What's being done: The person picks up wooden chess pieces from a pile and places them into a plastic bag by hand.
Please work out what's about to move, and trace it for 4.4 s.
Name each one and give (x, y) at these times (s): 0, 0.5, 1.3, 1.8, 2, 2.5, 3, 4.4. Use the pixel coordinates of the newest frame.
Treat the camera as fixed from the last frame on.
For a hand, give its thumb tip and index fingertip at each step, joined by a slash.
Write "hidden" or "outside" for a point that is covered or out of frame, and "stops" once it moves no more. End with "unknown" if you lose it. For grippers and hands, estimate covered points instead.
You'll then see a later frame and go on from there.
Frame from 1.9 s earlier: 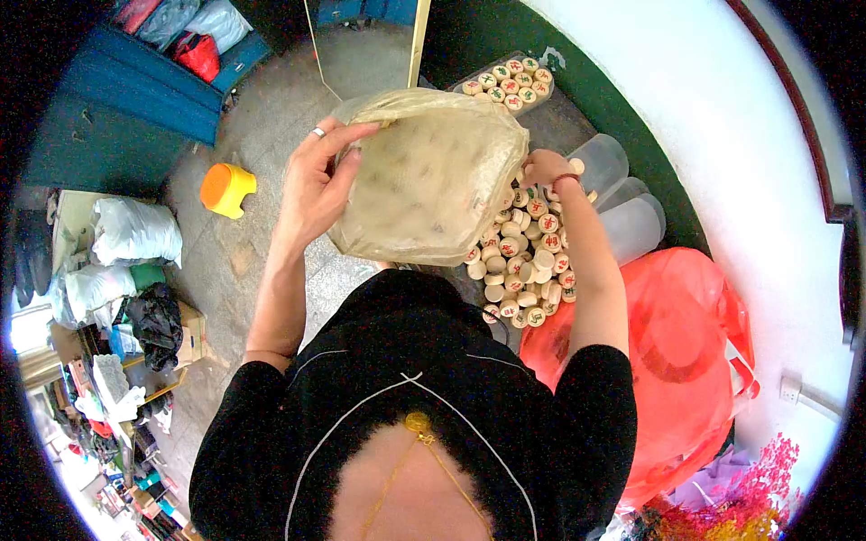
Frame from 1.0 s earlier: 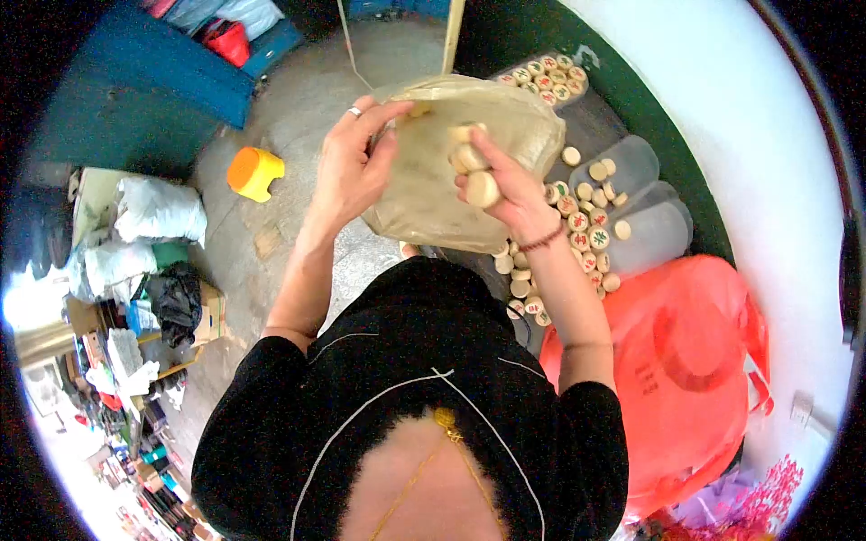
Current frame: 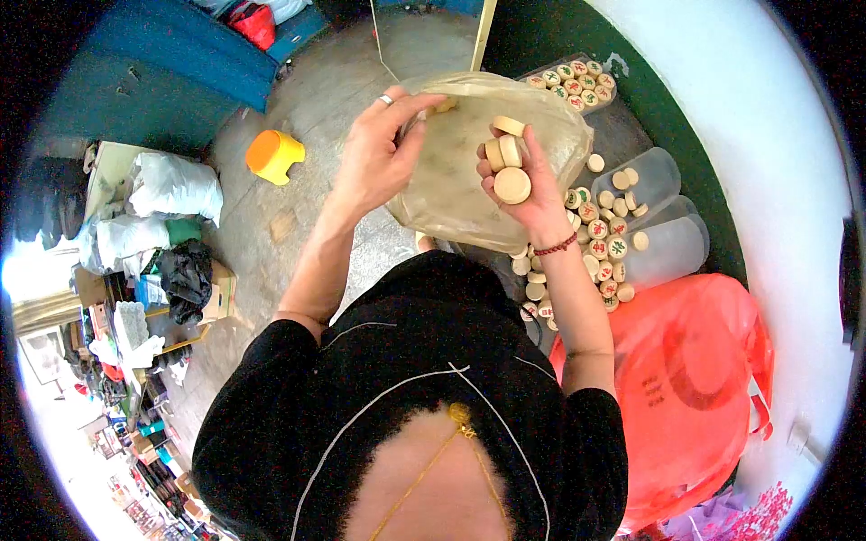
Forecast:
translucent yellowish plastic bag: (487, 162) (484, 163) (503, 160) (505, 152) (502, 148) (499, 148) (507, 151) (516, 155)
handful of wooden chess pieces: (507, 160) (506, 163) (476, 146) hidden hidden hidden hidden hidden
handful of wooden chess pieces: hidden hidden hidden hidden hidden (640, 198) (629, 195) (611, 179)
left hand: (422, 128)/(439, 99) (418, 130)/(437, 101) (422, 118)/(442, 89) (416, 106)/(435, 75) (410, 103)/(429, 73) (410, 106)/(428, 73) (423, 108)/(443, 79) (434, 119)/(454, 89)
right hand: (530, 129)/(495, 128) (531, 134)/(496, 133) (526, 138)/(514, 127) (625, 202)/(640, 194) (617, 207)/(632, 196) (629, 203)/(644, 188) (621, 212)/(626, 192) (608, 182)/(621, 173)

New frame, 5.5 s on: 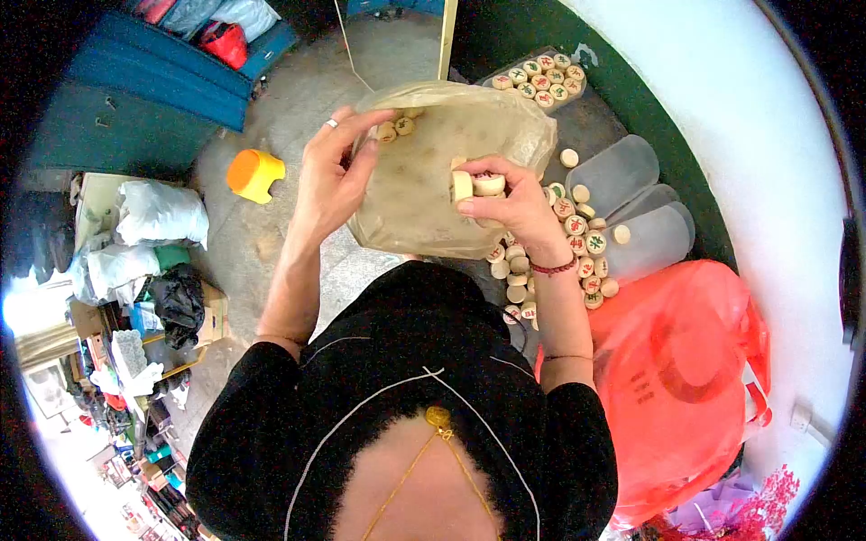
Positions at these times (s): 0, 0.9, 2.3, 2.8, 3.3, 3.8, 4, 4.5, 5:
translucent yellowish plastic bag: (449, 169) (462, 185) (455, 178) (457, 185) (469, 193) (465, 190) (467, 191) (465, 193) (475, 201)
handful of wooden chess pieces: (475, 184) (497, 206) (465, 194) (470, 202) (482, 210) (481, 200) (487, 189) (482, 199) (453, 157)
left hand: (370, 145)/(389, 116) (375, 165)/(393, 132) (366, 156)/(380, 117) (365, 160)/(379, 120) (384, 171)/(406, 132) (373, 168)/(397, 125) (377, 169)/(400, 124) (375, 171)/(401, 129) (391, 179)/(420, 140)
right hand: (462, 207)/(463, 174) (479, 223)/(482, 197) (452, 208)/(464, 183) (456, 216)/(468, 190) (467, 223)/(481, 199) (483, 180)/(472, 179) (512, 166)/(481, 170) (488, 182)/(476, 180) (461, 143)/(457, 140)

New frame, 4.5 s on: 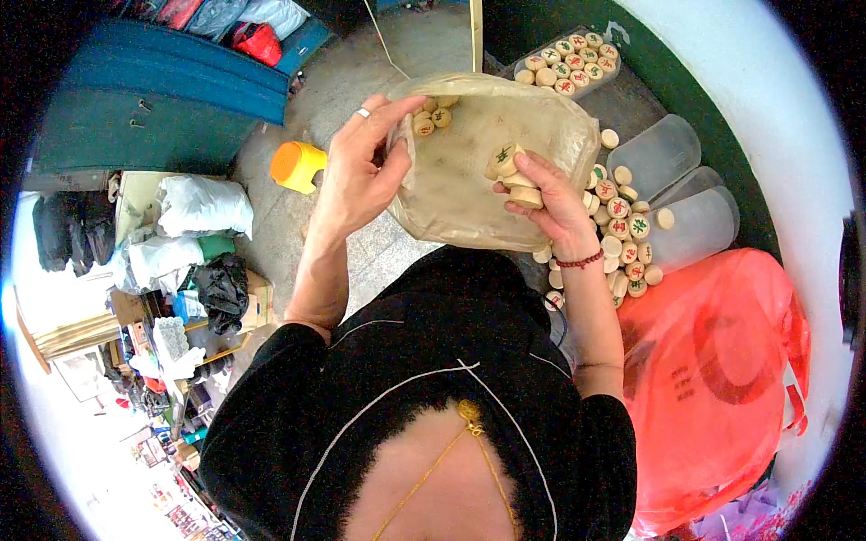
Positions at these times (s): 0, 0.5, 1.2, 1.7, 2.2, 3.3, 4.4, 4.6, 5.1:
translucent yellowish plastic bag: (490, 162) (502, 171) (473, 131) (484, 129) (494, 136) (499, 138) (504, 137) (501, 138) (492, 134)
handful of wooden chess pieces: (514, 174) (486, 134) hidden hidden hidden hidden hidden hidden hidden
handful of wooden chess pieces: hidden hidden hidden hidden hidden (622, 171) (624, 170) (621, 142) hidden
left hand: (397, 144)/(420, 101) (414, 151)/(439, 110) (359, 120)/(370, 75) (376, 117)/(385, 73) (387, 121)/(396, 78) (398, 129)/(417, 84) (398, 129)/(419, 85) (397, 130)/(410, 88) (387, 132)/(402, 89)
right hand: (520, 156)/(509, 155) (491, 120)/(488, 118) (606, 142)/(609, 133) (670, 191)/(681, 189) (661, 206)/(674, 201) (625, 189)/(621, 158) (617, 185)/(622, 160) (612, 152)/(623, 128) (568, 126)/(574, 113)

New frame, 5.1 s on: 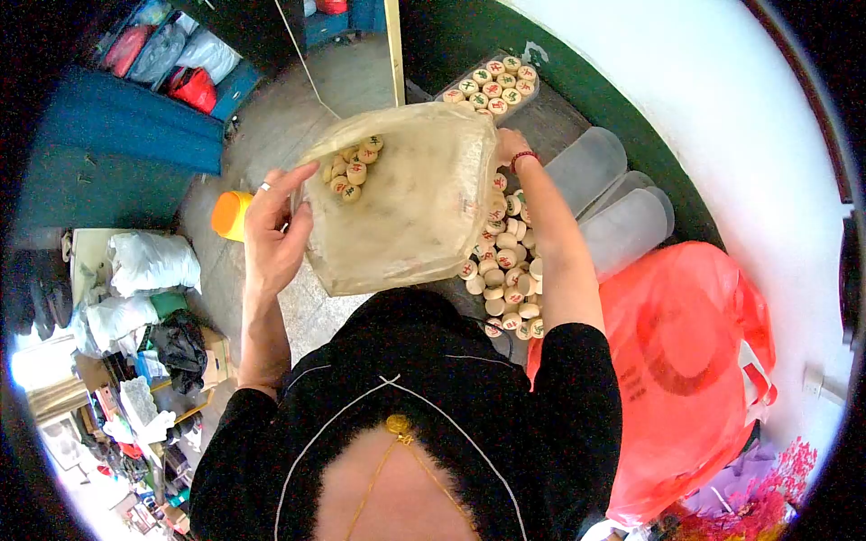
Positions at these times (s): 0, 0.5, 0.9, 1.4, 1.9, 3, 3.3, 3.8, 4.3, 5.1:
translucent yellowish plastic bag: (399, 197) (400, 201) (398, 200) (416, 205) (418, 218) (394, 195) (394, 198) stops
handful of wooden chess pieces: hidden hidden hidden (545, 163) (382, 189) hidden hidden hidden hidden hidden
handful of wooden chess pieces: hidden hidden hidden hidden hidden (546, 227) (546, 225) (557, 228) (568, 234) (550, 234)
left hand: (302, 209)/(310, 167) (303, 213)/(312, 172) (303, 213)/(311, 170) (328, 211)/(341, 170) (336, 221)/(355, 182) (297, 198)/(299, 158) (297, 203)/(301, 164) (301, 204)/(303, 165) (306, 200)/(316, 160) (306, 203)/(314, 164)
right hand: (489, 156)/(495, 141) (491, 162)/(490, 144) (487, 169)/(492, 148) (572, 156)/(552, 139) (375, 211)/(381, 181) (539, 243)/(555, 220) (539, 241)/(548, 221) (553, 234)/(562, 212) (588, 225)/(576, 215) (546, 230)/(560, 236)

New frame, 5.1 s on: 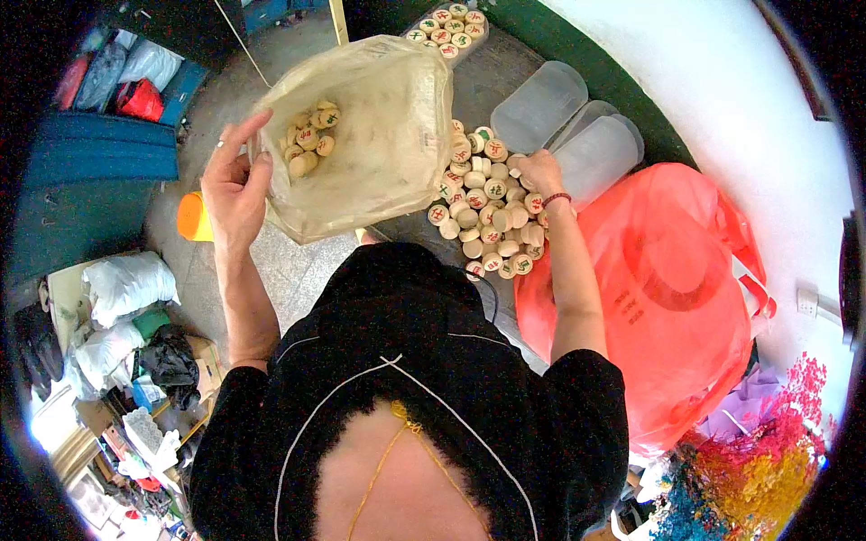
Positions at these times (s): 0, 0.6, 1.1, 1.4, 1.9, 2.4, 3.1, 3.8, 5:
translucent yellowish plastic bag: (356, 137) (356, 137) (348, 149) (361, 155) (314, 129) (312, 130) (318, 128) (324, 133) (327, 139)
handful of wooden chess pieces: (518, 166) (516, 174) (469, 137) (299, 165) hidden hidden hidden hidden hidden
handful of wooden chess pieces: hidden hidden hidden hidden hidden (454, 153) (510, 144) hidden (316, 151)
left hand: (260, 156)/(264, 113) (266, 160)/(264, 118) (260, 180)/(269, 133) (275, 188)/(284, 143) (215, 159)/(209, 120) (214, 159)/(207, 121) (223, 157)/(214, 118) (232, 161)/(229, 122) (239, 167)/(234, 128)
right hand: (514, 162)/(529, 168) (510, 181)/(512, 160) (484, 142)/(456, 107) (289, 189)/(289, 151) (467, 143)/(474, 124) (450, 157)/(463, 128) (538, 130)/(510, 123) (486, 166)/(487, 163) (336, 124)/(343, 95)

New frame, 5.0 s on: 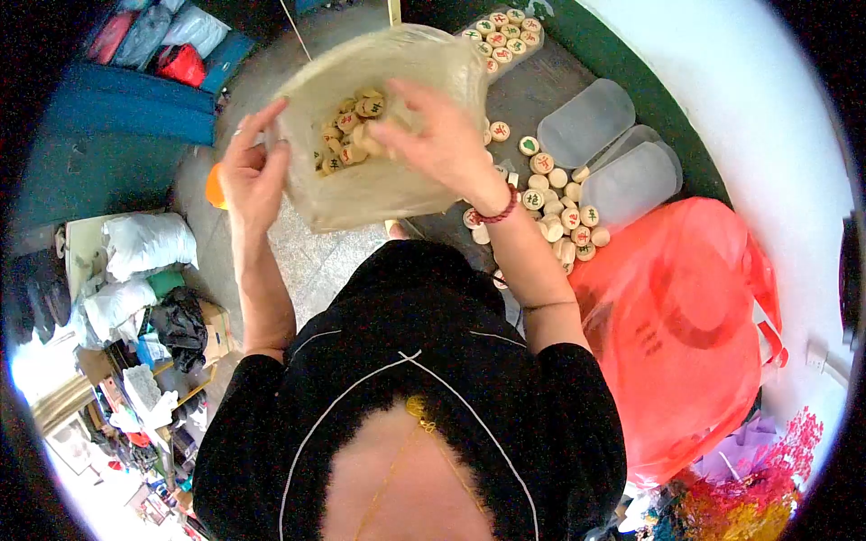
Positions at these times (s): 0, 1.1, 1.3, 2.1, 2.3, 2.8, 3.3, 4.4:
translucent yellowish plastic bag: (380, 127) (354, 114) (353, 116) (362, 116) stops
handful of wooden chess pieces: hidden hidden hidden (490, 127) (501, 140) (540, 148) (540, 164) hidden
left hand: (285, 142)/(285, 102) (253, 135)/(245, 97) (253, 138)/(249, 98) (264, 137)/(259, 97) (263, 140)/(260, 101) (271, 134)/(266, 95) (272, 134)/(267, 96) (274, 140)/(273, 99)
right hand: (393, 113)/(402, 85) (422, 146)/(424, 148) (440, 136)/(443, 140) (483, 135)/(491, 115) (516, 130)/(498, 116) (568, 136)/(550, 121) (546, 169)/(544, 151) (451, 144)/(455, 140)

